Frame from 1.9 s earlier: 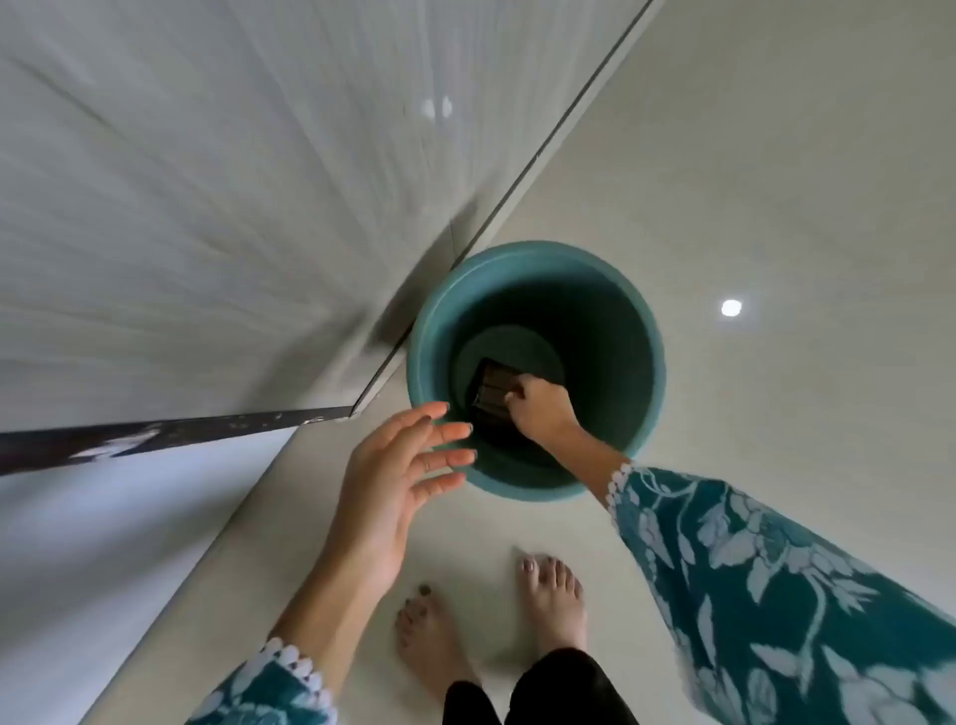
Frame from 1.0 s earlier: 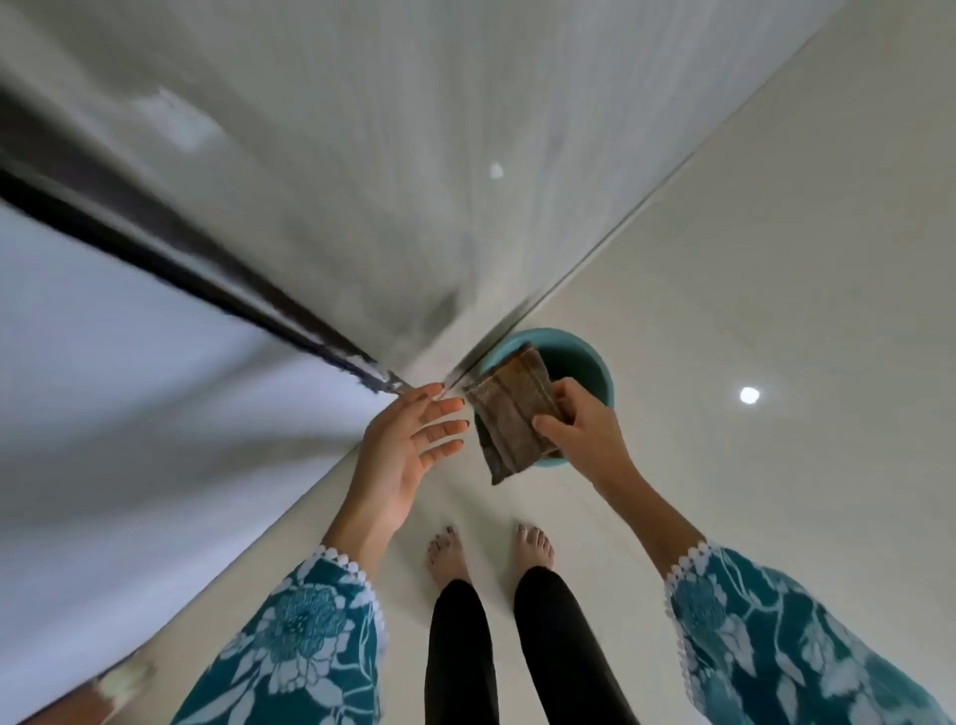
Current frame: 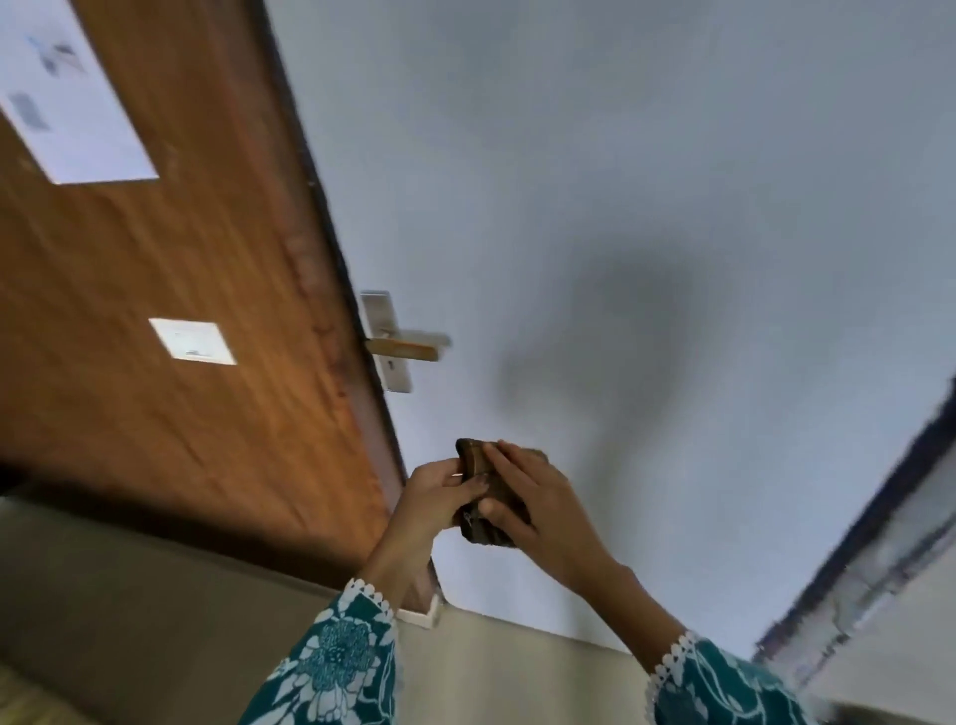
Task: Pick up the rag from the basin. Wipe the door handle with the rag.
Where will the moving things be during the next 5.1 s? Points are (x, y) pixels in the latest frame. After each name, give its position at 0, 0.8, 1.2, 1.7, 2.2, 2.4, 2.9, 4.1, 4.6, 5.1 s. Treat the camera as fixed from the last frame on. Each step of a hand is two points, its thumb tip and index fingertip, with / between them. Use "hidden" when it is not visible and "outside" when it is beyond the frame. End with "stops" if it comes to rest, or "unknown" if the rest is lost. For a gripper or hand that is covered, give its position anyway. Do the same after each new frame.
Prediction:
brown cloth rag: (484, 490) (428, 361) (424, 343) (429, 376) (403, 368) (424, 374) (422, 378) (419, 393) (415, 394) (374, 392)
left hand: (489, 481)/(493, 474) (323, 354)/(315, 331) (307, 303)/(292, 273) (315, 303)/(290, 269) stops
right hand: (481, 493)/(484, 444) (432, 358)/(423, 347) (372, 320)/(363, 321) (393, 359)/(385, 346) (358, 354)/(359, 348) (385, 354)/(380, 345) (384, 363)/(379, 350) (434, 373)/(437, 347) (433, 372)/(439, 352) (378, 358)/(398, 354)

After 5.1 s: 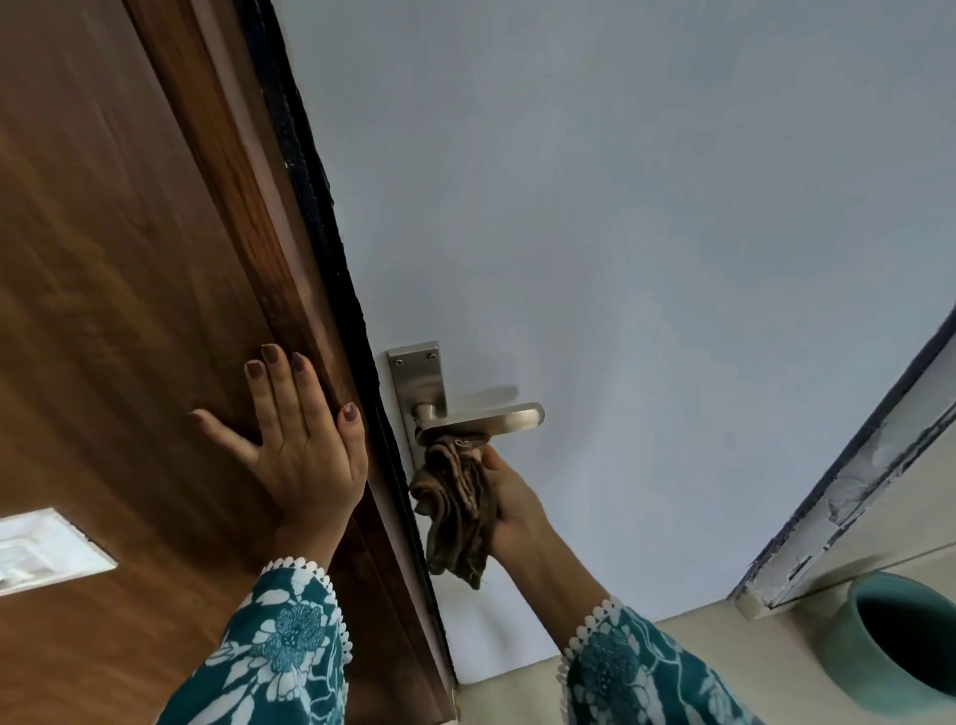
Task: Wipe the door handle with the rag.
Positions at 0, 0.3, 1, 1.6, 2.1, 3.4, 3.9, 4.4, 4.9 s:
brown cloth rag: (456, 505) (501, 500) (436, 522) (470, 510) (497, 497) (527, 456) (452, 440) (514, 452) (432, 474)
right hand: (458, 451)/(450, 430) (496, 443)/(482, 429) (426, 482)/(413, 459) (470, 458)/(459, 445) (494, 443)/(477, 443) (524, 444)/(536, 414) (467, 440)/(466, 421) (513, 443)/(524, 419) (443, 465)/(440, 448)

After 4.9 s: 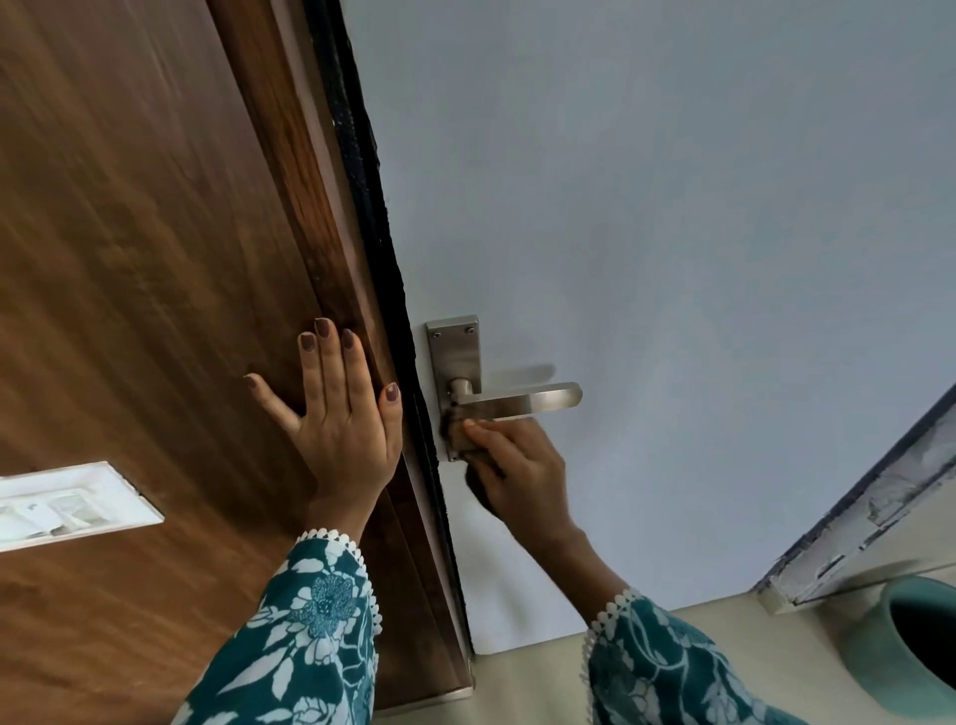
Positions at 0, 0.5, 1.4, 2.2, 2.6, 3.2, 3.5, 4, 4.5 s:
brown cloth rag: (466, 448) (445, 442) (466, 388) (503, 405) (482, 402) (505, 402) (489, 401) (548, 400) (461, 429)
right hand: (477, 440)/(474, 424) (448, 436)/(451, 419) (440, 410)/(445, 372) (487, 438)/(506, 374) (442, 421)/(442, 381) (491, 422)/(476, 377) (474, 421)/(454, 380) (558, 394)/(547, 366) (475, 426)/(464, 406)

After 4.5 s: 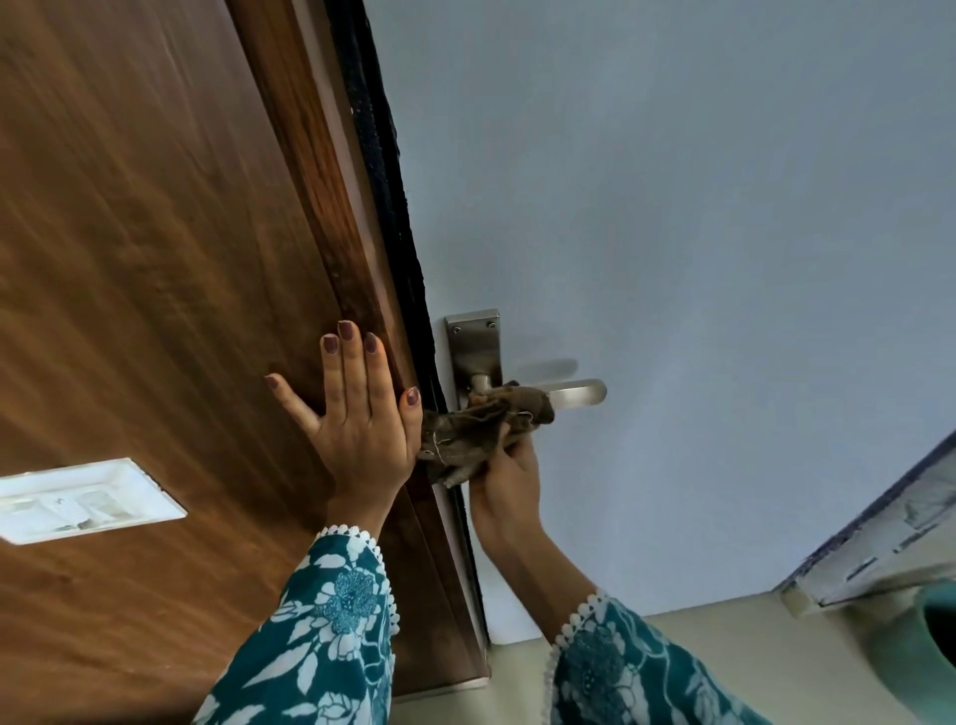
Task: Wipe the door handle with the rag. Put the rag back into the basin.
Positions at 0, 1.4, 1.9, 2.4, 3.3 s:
brown cloth rag: (481, 428) (638, 491) (648, 518) (928, 563) outside
left hand: (406, 385)/(367, 331) (629, 461)/(629, 455) (632, 483)/(637, 496) (901, 528)/(902, 541) outside
right hand: (496, 425)/(485, 404) (644, 447)/(604, 458) (666, 499)/(658, 482) (949, 568)/(921, 567) outside

